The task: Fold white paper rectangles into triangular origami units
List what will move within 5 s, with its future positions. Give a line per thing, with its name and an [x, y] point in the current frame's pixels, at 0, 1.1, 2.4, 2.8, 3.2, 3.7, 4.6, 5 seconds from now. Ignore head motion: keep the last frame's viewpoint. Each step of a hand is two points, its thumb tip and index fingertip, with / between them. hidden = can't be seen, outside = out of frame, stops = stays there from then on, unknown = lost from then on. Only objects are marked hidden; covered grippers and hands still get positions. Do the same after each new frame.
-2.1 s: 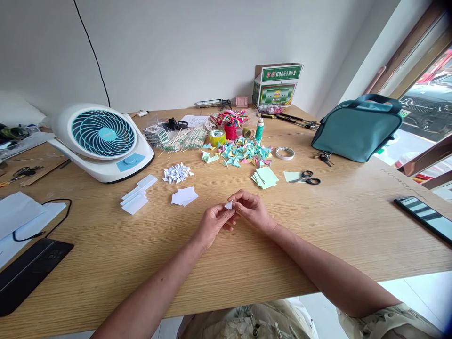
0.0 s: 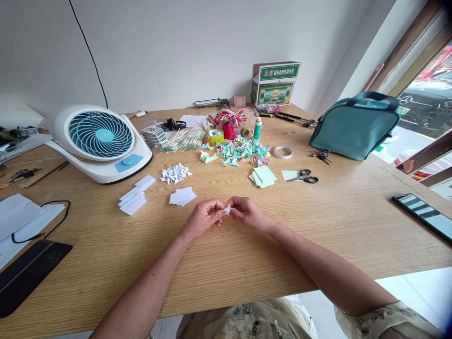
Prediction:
left hand: [228, 212]/[223, 215] [226, 206]/[226, 205] [224, 207]/[227, 204] [225, 206]/[229, 203] [227, 210]/[228, 211] [228, 212]/[227, 215] stops

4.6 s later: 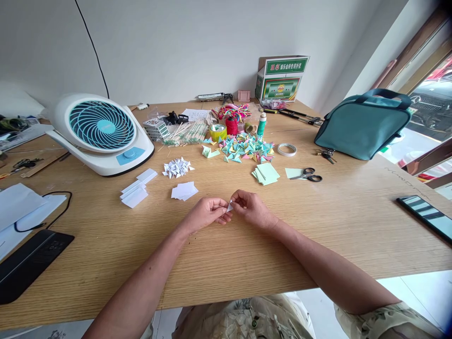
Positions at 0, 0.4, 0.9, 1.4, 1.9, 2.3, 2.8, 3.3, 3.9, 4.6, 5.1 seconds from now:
left hand: [232, 211]/[231, 212] [232, 208]/[228, 211] [230, 207]/[228, 212] [228, 204]/[225, 208] [228, 205]/[227, 207] [224, 204]/[226, 206] [226, 205]/[228, 204] [230, 202]/[228, 206] [230, 207]/[226, 212] [223, 210]/[222, 214] [225, 202]/[223, 209]

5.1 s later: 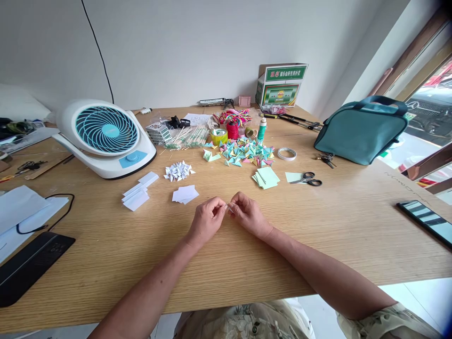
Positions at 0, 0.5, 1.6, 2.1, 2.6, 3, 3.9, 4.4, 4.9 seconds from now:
left hand: [225, 206]/[224, 212] [224, 204]/[221, 212] [225, 203]/[226, 207] [226, 212]/[230, 203] [228, 210]/[226, 201] [226, 209]/[228, 200] [228, 207]/[225, 208] [230, 207]/[230, 206] [231, 209]/[230, 210]
right hand: [229, 204]/[233, 208] [228, 204]/[230, 211] [233, 208]/[229, 209] [231, 213]/[224, 212] [232, 212]/[228, 213] [230, 207]/[234, 207] [229, 206]/[230, 211] [230, 204]/[232, 206] [232, 203]/[234, 208]

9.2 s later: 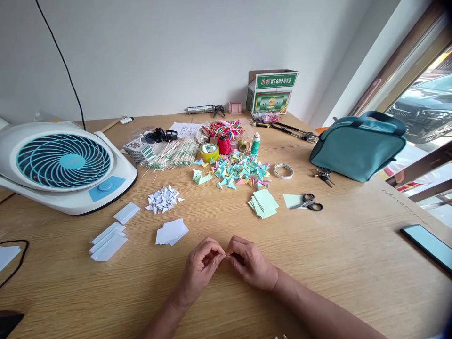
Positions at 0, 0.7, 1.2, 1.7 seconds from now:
white folded paper triangle: [226, 256] [224, 253] [225, 252] [222, 248]
left hand: [222, 254]/[223, 258] [224, 254]/[219, 261] [225, 252]/[222, 258] [215, 246]/[214, 250]
right hand: [230, 258]/[230, 263] [229, 255]/[230, 260] [229, 252]/[232, 257] [228, 248]/[231, 255]

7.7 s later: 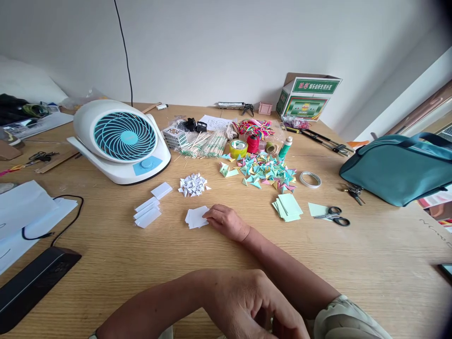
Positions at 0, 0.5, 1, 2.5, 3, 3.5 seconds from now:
white paper rectangle: [198, 216] [201, 216] hidden [247, 221] [250, 218] [253, 219]

